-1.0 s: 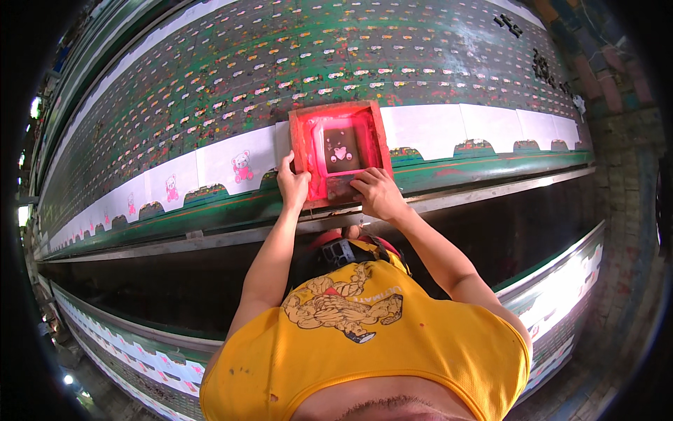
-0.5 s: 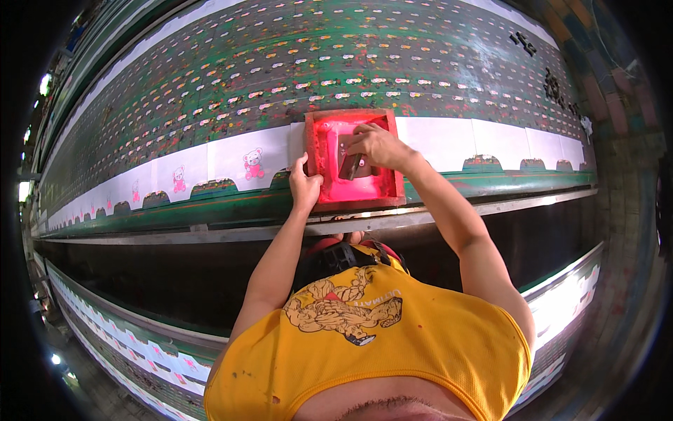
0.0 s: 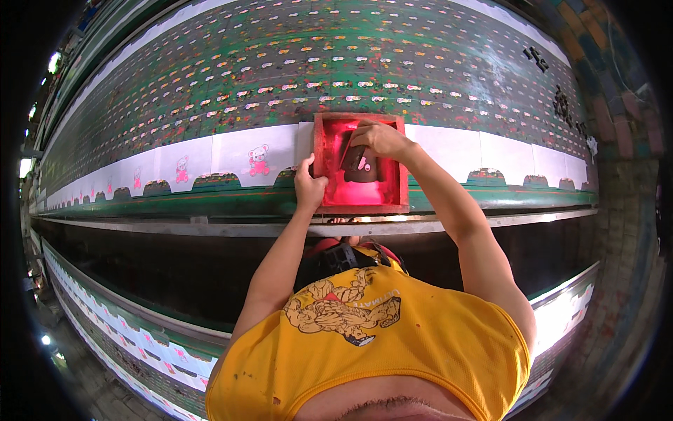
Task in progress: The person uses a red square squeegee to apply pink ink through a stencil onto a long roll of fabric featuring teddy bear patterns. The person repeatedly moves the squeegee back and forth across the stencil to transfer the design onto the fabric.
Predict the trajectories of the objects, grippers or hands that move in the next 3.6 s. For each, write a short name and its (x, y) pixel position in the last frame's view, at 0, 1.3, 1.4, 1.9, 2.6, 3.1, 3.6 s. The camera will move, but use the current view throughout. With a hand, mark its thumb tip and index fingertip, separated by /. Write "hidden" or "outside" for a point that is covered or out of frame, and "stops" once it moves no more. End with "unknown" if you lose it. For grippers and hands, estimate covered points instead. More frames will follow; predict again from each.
red wooden screen-printing frame: (361, 162) (359, 159) (359, 159) (359, 161) (455, 162) (536, 220) (564, 236)
small flat brown squeegee: (351, 154) (357, 190) (357, 195) (363, 198) (451, 205) (520, 243) (550, 249)
left hand: (322, 178)/(313, 156) (321, 176)/(313, 155) (322, 176)/(313, 154) (323, 176)/(314, 153) (419, 169)/(415, 138) (518, 204)/(524, 186) (556, 218)/(562, 207)
right hand: (366, 152)/(353, 145) (373, 197)/(367, 187) (373, 205)/(367, 192) (406, 181)/(410, 178) (484, 200)/(486, 196) (535, 258)/(536, 258) (557, 268)/(556, 269)

